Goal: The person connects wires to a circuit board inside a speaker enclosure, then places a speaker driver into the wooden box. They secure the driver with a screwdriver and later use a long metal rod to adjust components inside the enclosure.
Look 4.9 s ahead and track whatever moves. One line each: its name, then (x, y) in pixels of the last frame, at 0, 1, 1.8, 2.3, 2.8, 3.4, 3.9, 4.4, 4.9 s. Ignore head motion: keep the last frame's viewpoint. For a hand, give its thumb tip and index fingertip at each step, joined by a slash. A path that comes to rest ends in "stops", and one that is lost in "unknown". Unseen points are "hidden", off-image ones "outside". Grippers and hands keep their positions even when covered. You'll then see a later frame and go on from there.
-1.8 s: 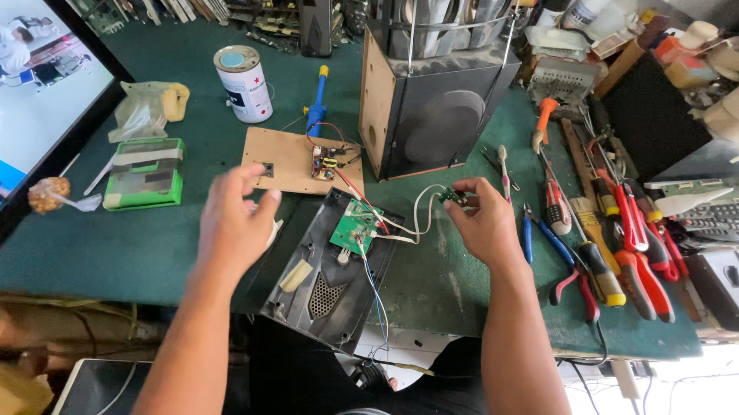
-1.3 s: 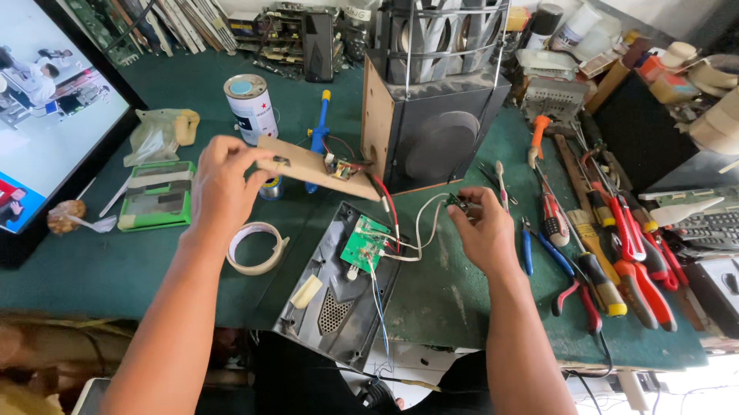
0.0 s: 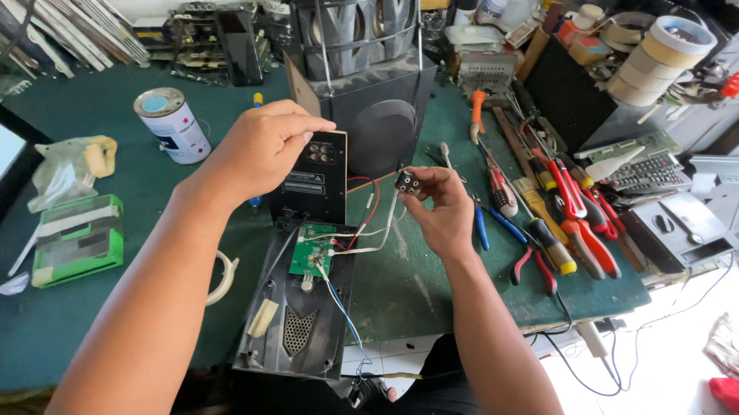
wooden back panel with power board: (312, 176) (311, 175) (309, 175) (299, 169) (254, 167) (243, 210) stops
small RCA jack board with white wires: (408, 182) (403, 184) (402, 186) (419, 182) (433, 178) (433, 175) (408, 161) (397, 228) (348, 249)
black wooden speaker box with small speakers tied on: (367, 101) (367, 101) (367, 101) (367, 101) (367, 101) (367, 101) (358, 110) (371, 120) (384, 126)
left hand: (306, 130)/(329, 128) (308, 125)/(332, 120) (304, 125)/(329, 120) (281, 134)/(301, 131) (194, 145)/(217, 155) (141, 238)/(183, 212) (344, 132)/(290, 89) (319, 107)/(297, 93) (350, 83)/(348, 94)
right hand: (397, 196)/(418, 176) (398, 198)/(413, 178) (397, 198)/(413, 177) (417, 196)/(427, 173) (429, 189)/(437, 170) (425, 189)/(435, 170) (402, 178)/(405, 153) (403, 244)/(392, 214) (352, 268)/(345, 235)

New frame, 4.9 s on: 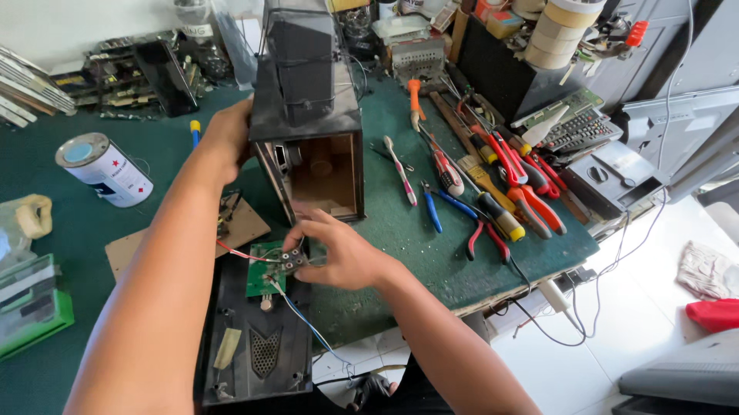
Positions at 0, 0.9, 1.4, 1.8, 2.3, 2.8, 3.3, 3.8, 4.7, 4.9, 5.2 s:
small RCA jack board with white wires: (292, 259) hidden hidden hidden (381, 246) stops
black wooden speaker box with small speakers tied on: (308, 133) (312, 140) (312, 139) (317, 137) (317, 136) (315, 119) (316, 114) (315, 118) (316, 121) stops
left hand: (265, 97)/(269, 107) (279, 171)/(247, 136) (284, 193)/(266, 163) (288, 193)/(270, 166) (293, 193)/(272, 165) (286, 164)/(273, 150) (286, 137)/(261, 110) (281, 137)/(255, 114) (307, 193)/(289, 162) (334, 200)/(287, 164) (319, 202)/(296, 195)
right hand: (298, 277)/(285, 246) (294, 183)/(300, 161) (289, 164)/(288, 165) (282, 168)/(292, 153) (293, 161)/(299, 150) (316, 141)/(310, 143) (319, 159)/(304, 153) (329, 153)/(309, 153) (310, 168)/(309, 158) (301, 157)/(309, 147) (293, 155)/(311, 141)

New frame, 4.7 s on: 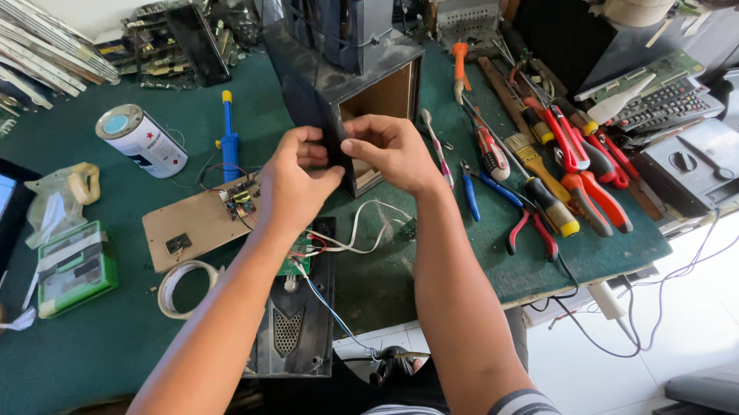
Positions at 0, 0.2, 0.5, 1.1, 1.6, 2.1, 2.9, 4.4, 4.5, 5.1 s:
black wooden speaker box with small speakers tied on: (346, 92) (345, 95) (348, 95) (349, 96) (349, 93) (350, 91) (352, 89) (317, 100) (317, 96) (336, 97)
left hand: (337, 171)/(318, 137) (364, 180)/(316, 139) (351, 180)/(327, 171) (355, 195)/(333, 201) (339, 196)/(345, 194) (350, 191)/(343, 194) (361, 194)/(341, 193) (301, 124)/(295, 105) (323, 129)/(318, 102) (344, 125)/(325, 104)
right hand: (340, 144)/(340, 133) (330, 133)/(340, 120) (323, 130)/(342, 114) (326, 142)/(341, 127) (330, 140)/(343, 128) (336, 145)/(343, 130) (329, 144)/(342, 127) (367, 138)/(361, 106) (366, 137)/(360, 105) (371, 137)/(369, 109)

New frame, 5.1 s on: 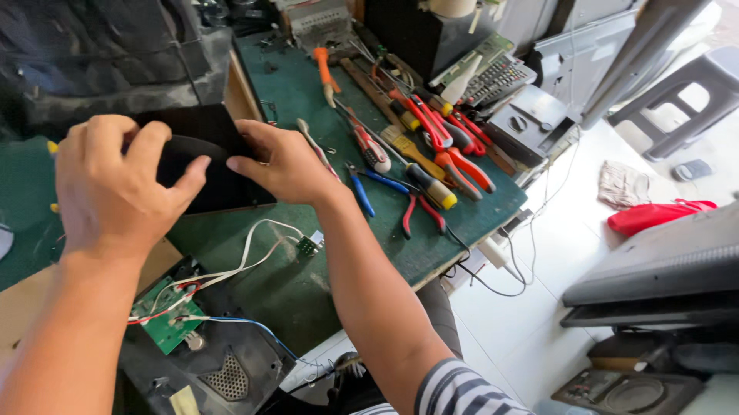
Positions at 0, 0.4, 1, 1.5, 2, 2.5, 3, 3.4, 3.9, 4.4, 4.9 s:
black wooden speaker box with small speakers tied on: (173, 129) (136, 142) (151, 139) (152, 135) (149, 132) (144, 132) (149, 132) (154, 126) (155, 134) (152, 122) (153, 125)
stars-and-stripes handled screwdriver: (369, 148) (369, 148) (368, 141) (350, 161) (313, 186) (299, 187) (298, 176) (302, 175) (245, 154) (219, 144) (238, 131)
left hand: (196, 157)/(161, 139) (156, 172)/(149, 144) (172, 155)/(146, 132) (208, 136)/(157, 95) (192, 132)/(159, 90) (187, 143)/(158, 90) (197, 137)/(158, 88) (202, 139)/(165, 88) (205, 154)/(172, 94) (205, 150)/(171, 93) (212, 155)/(175, 91)
right hand: (230, 163)/(219, 134) (340, 129)/(343, 121) (360, 146)/(383, 138) (341, 176)/(345, 155) (307, 196)/(309, 173) (295, 201)/(292, 175) (294, 183)/(291, 170) (297, 184)/(292, 171) (238, 163)/(222, 147) (231, 166)/(229, 153) (237, 134)/(239, 130)

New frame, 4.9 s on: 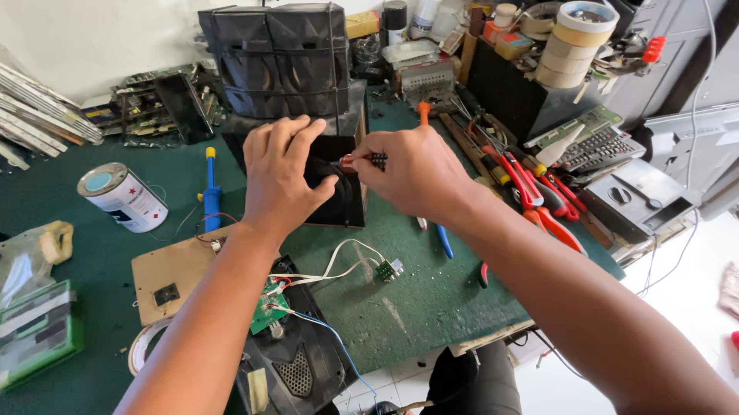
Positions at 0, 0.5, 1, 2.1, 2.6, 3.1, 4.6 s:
stars-and-stripes handled screwdriver: (360, 161) (350, 166) (370, 162) (362, 154) (369, 150) (357, 150) (356, 140)
left hand: (331, 177)/(321, 125) (336, 181)/(321, 121) (333, 178)/(318, 121) (321, 186)/(302, 151) (326, 189)/(304, 151) (326, 189)/(303, 151) (294, 145)/(293, 129)
right hand: (359, 164)/(361, 161) (359, 185)/(363, 179) (362, 170)/(363, 160) (350, 162)/(357, 151) (361, 154)/(364, 149) (353, 162)/(355, 151) (349, 143)/(346, 139)

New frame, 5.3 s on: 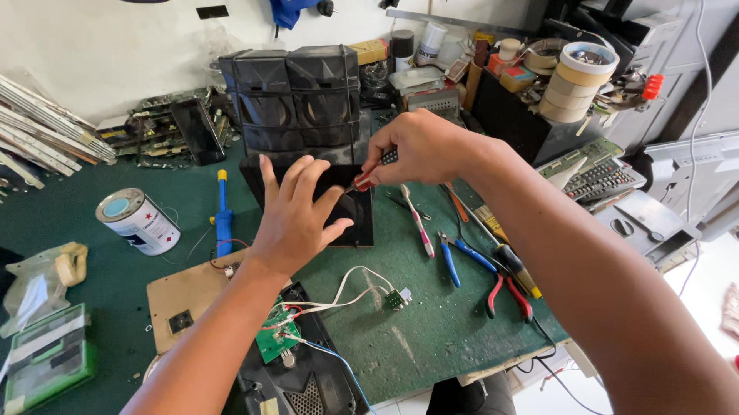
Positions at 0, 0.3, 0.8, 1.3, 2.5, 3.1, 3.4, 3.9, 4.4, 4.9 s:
black wooden speaker box with small speakers tied on: (309, 171) (312, 168) (313, 169) (315, 186) (325, 170) (322, 170) (322, 171) (321, 175) (318, 188) (326, 184)
stars-and-stripes handled screwdriver: (374, 171) (409, 183) (429, 212) (443, 232) stops
left hand: (345, 214)/(338, 191) (345, 213)/(340, 184) (349, 202)/(340, 191) (272, 167)/(256, 146) (286, 115)/(270, 104) (287, 115)/(270, 104) (286, 116)/(269, 105) (278, 112)/(259, 106) (286, 131)/(268, 132) (351, 195)/(366, 189)
right hand: (371, 184)/(368, 175) (407, 192)/(401, 183) (399, 240)/(405, 219) (376, 211)/(374, 198) (375, 238)/(384, 220) (373, 237)/(394, 197) (375, 235)/(386, 213) (386, 214)/(379, 204) (373, 200)/(359, 200) (379, 226)/(400, 221)

